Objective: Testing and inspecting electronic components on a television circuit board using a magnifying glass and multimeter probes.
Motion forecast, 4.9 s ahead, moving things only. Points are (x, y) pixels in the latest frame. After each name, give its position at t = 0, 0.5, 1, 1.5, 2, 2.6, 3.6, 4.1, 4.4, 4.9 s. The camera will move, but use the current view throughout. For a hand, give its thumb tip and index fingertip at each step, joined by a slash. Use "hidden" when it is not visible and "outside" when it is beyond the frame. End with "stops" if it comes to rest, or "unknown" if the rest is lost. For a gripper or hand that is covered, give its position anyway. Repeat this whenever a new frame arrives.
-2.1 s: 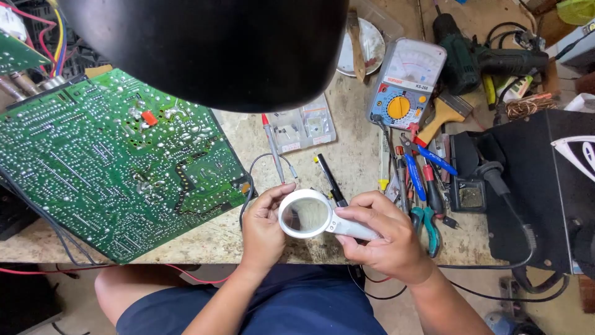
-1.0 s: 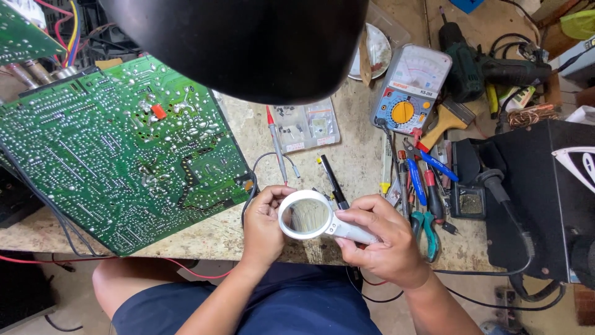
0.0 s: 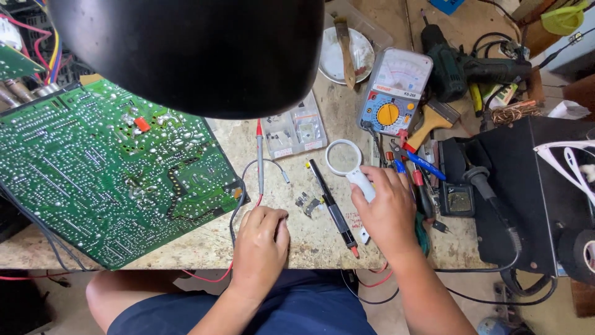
paper strip of transistors: (307, 205) (307, 205) (305, 208) (264, 227) (278, 218) (315, 201) (302, 198) (300, 198) stops
left hand: (282, 222)/(285, 215) (283, 221)/(283, 213) (297, 214)/(296, 200) (255, 226)/(251, 216) (267, 222)/(268, 213) (311, 204)/(309, 201) (299, 207)/(301, 212) (298, 208)/(302, 212) (297, 209)/(300, 213) (292, 212)/(296, 216)
right hand: (356, 187)/(363, 170) (312, 203)/(315, 194) (313, 208)/(312, 209) (317, 200)/(315, 189) (308, 191)/(305, 188) (319, 190)/(315, 192) (313, 194)/(306, 207) (314, 195)/(305, 205) (314, 197)/(303, 204) (303, 201)/(301, 204)

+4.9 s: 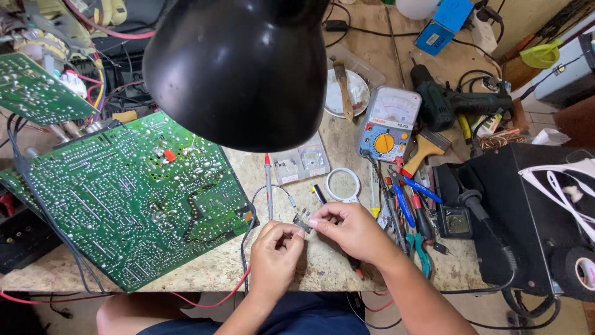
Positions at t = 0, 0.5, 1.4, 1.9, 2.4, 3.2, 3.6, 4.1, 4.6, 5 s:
white magnifying glass: (348, 194) (348, 194) (348, 194) (350, 195) (351, 196) (320, 227) (322, 228) (323, 228) (360, 196) (358, 196)
small black transistor: hidden hidden hidden (314, 164) (289, 188) hidden hidden hidden hidden hidden
left hand: (300, 234)/(303, 237) (296, 235)/(298, 237) (285, 188)/(287, 199) (312, 166)/(309, 164) (284, 190)/(289, 181) (294, 210)/(287, 204) (297, 213)/(288, 204) (296, 211)/(291, 202) (280, 172)/(284, 162) (275, 195)/(289, 172)
right hand: (310, 223)/(308, 226) (298, 143)/(290, 144) (306, 157)/(309, 154) (312, 171)/(318, 159) (348, 213)/(357, 196) (327, 246)/(335, 227) (328, 244)/(336, 229) (329, 244)/(337, 231) (363, 210)/(369, 197) (358, 207)/(365, 194)

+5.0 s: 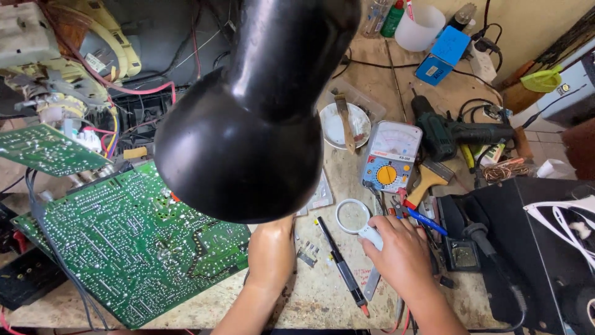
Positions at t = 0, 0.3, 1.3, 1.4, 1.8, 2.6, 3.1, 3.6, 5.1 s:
white magnifying glass: (363, 229) (360, 213) stops
left hand: (280, 229)/(294, 206) (277, 238)/(294, 211) (281, 245)/(293, 218) (281, 246)/(293, 219) (280, 253)/(294, 226) (293, 254)/(299, 227) (293, 252)/(297, 226) (292, 251)/(297, 242) (299, 258)/(290, 252)
right hand: (363, 240)/(370, 227) (334, 200)/(329, 198) (349, 213)/(351, 215) (348, 210)/(349, 212) (328, 195)/(332, 202) (323, 192)/(323, 195) (298, 196)/(304, 207) (300, 188)/(298, 195) (340, 235)/(327, 234)

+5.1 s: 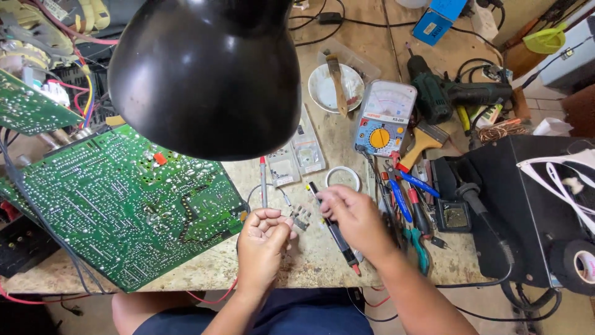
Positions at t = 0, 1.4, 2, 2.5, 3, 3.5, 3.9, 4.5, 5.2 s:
white magnifying glass: (347, 183) (341, 212) (361, 200) stops
paper strip of transistors: (300, 219) (300, 219) (300, 219) (300, 219) (306, 229) (309, 223) (300, 227) (321, 228) (323, 234)
left hand: (287, 222)/(278, 216) (280, 219)/(277, 218) (272, 176)/(277, 167) (286, 237)/(284, 235) (302, 237)/(293, 224) (303, 225)/(305, 224) (292, 224)/(295, 223) (311, 226)/(312, 226) (321, 238)/(319, 237)
right hand: (327, 197)/(315, 197) (345, 228)/(357, 212) (360, 212)/(370, 199) (308, 221)/(307, 204) (312, 228)/(319, 228) (309, 228)/(313, 215) (304, 250)/(305, 225) (332, 237)/(336, 217) (329, 235)/(327, 233)

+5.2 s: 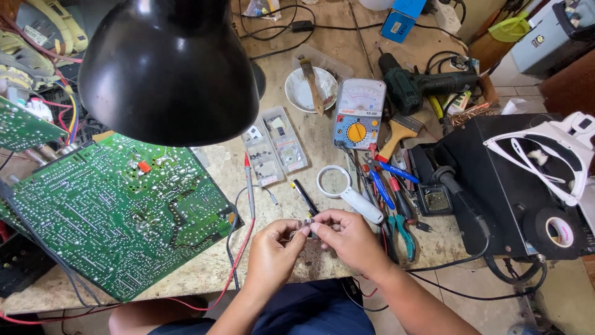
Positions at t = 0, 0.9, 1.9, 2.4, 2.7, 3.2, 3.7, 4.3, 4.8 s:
paper strip of transistors: (309, 227) (310, 234) (303, 258) (282, 198) (282, 208) stops
small black transistor: hidden hidden (313, 254) (320, 226) (314, 225) (306, 238) (308, 258) (313, 269) (296, 266)
left hand: (306, 230)/(305, 230) (312, 238)/(309, 235) (310, 260)/(297, 248) (293, 209)/(287, 195) (307, 231)/(313, 227) (306, 243)/(304, 233) (305, 264)/(303, 263) (310, 270)/(305, 271) (294, 267)/(294, 270)
right hand: (314, 227)/(312, 225) (313, 234)/(313, 232) (318, 253)/(321, 255) (322, 231)/(319, 225) (317, 232)/(316, 228) (310, 238)/(303, 237) (309, 262)/(308, 255) (318, 265)/(319, 267) (310, 245)/(302, 234)

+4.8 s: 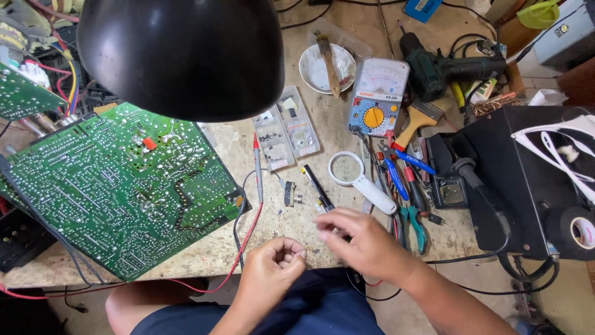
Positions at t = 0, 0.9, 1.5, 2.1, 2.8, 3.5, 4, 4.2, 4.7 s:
metal cutter blade: (366, 207) (366, 207) (366, 207) (365, 215) (306, 237) (299, 237) (298, 237) (298, 234) (304, 231)
small black transistor: (305, 254) (305, 256) (293, 256) (283, 247) (289, 244) (291, 237) stops
left hand: (303, 256)/(302, 258) (302, 257)/(302, 259) (288, 256)/(289, 254) (284, 253)/(274, 243) (290, 247)/(285, 243) (289, 238)/(288, 240) stops
right hand: (322, 234)/(313, 223) (341, 214)/(344, 217) (403, 191)/(394, 190) (356, 217)/(368, 201) (319, 247)/(307, 235) (306, 238)/(301, 233) (303, 238)/(300, 236) (303, 237)/(300, 234) (310, 233)/(305, 231)

